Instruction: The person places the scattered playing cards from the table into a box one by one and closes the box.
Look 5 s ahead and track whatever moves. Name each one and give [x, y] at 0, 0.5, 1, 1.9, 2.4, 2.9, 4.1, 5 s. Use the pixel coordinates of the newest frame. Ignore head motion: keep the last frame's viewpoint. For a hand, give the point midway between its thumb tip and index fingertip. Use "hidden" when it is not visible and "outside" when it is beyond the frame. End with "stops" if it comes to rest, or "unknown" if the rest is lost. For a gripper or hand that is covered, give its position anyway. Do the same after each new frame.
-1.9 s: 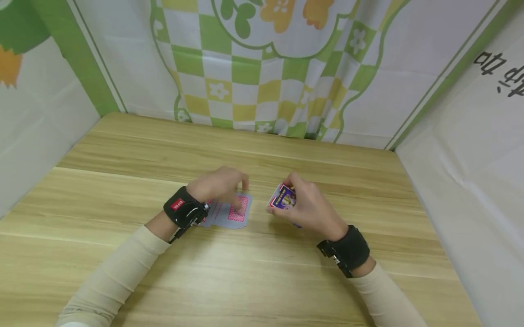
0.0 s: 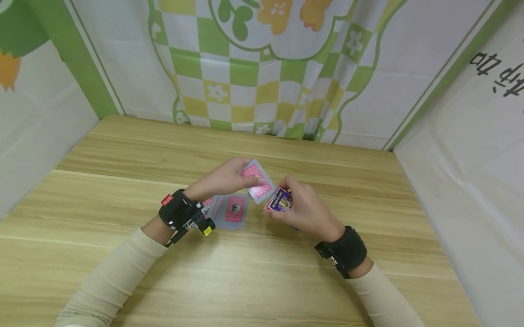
pink-backed playing card: [258, 182] [263, 182] [272, 187] hidden hidden hidden hidden hidden
pink-backed playing card: [235, 209] [235, 209] [235, 209] [235, 209] [235, 209] [235, 209] [256, 186] [266, 184]
left hand: [253, 180] [259, 179] [267, 182] [260, 194] [235, 203] [234, 206] [254, 183] [263, 180]

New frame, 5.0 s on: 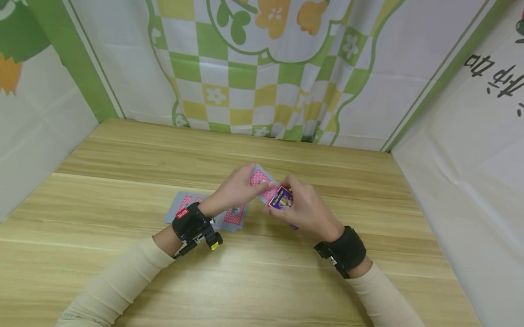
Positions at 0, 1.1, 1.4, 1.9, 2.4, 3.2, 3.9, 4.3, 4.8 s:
pink-backed playing card: [264, 184] [273, 196] hidden hidden hidden hidden hidden hidden hidden
pink-backed playing card: [234, 213] [234, 213] [234, 213] [234, 213] [233, 205] [252, 186] [264, 185] [273, 190] [274, 194]
left hand: [262, 182] [262, 196] [248, 195] [233, 207] [232, 204] [251, 184] [259, 184] [262, 181] [264, 196]

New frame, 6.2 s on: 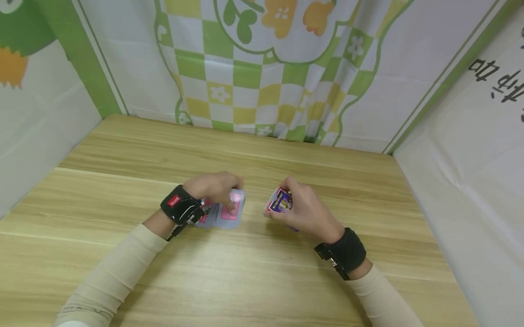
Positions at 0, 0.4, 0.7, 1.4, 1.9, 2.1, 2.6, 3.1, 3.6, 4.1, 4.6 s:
pink-backed playing card: [232, 207] [243, 190] [254, 185] [266, 186] [275, 190] [278, 193] hidden hidden hidden hidden hidden
pink-backed playing card: hidden [230, 210] [230, 210] [230, 210] [230, 210] [230, 210] [230, 210] [230, 210] [231, 206] [245, 187] [257, 185]
left hand: [231, 204] [242, 186] [250, 183] [261, 184] [260, 178] [263, 186] [256, 191] [230, 204] [229, 203] [242, 184] [252, 182]

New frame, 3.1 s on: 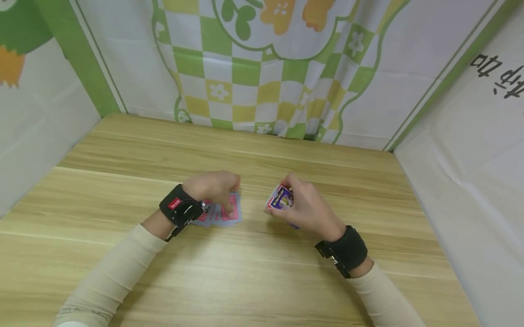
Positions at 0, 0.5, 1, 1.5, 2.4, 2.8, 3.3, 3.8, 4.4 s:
pink-backed playing card: [230, 207] [230, 205] [244, 185] [256, 183] [260, 188] [264, 184] [278, 188] hidden hidden
left hand: [229, 203] [229, 202] [241, 183] [252, 180] [256, 184] [259, 181] [269, 183] [257, 194] [222, 202]

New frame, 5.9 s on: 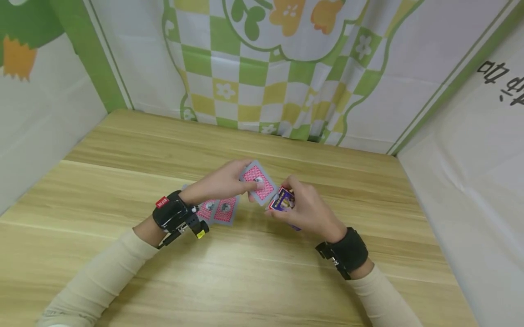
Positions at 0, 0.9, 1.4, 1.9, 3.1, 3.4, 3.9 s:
pink-backed playing card: [259, 183] [275, 187] hidden hidden hidden hidden hidden
pink-backed playing card: [225, 209] [225, 209] [225, 209] [225, 209] [251, 191] [254, 188] [263, 189]
left hand: [255, 182] [262, 178] [268, 193] [225, 203] [249, 189] [251, 183] [259, 188]

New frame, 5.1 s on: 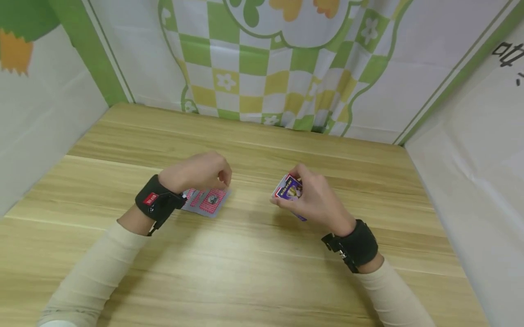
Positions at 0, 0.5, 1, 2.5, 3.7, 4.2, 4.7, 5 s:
purple card box: [291, 191] [289, 193] [286, 196] [285, 196] [288, 193] [287, 195] [284, 198] [282, 202]
pink-backed playing card: [213, 200] [212, 203] [232, 199] [272, 185] hidden hidden hidden hidden
pink-backed playing card: hidden hidden [202, 203] [202, 203] [202, 203] [202, 203] [216, 195] [237, 183]
right hand: [274, 190] [273, 192] [270, 195] [268, 193] [272, 192] [270, 194] [268, 197] [265, 201]

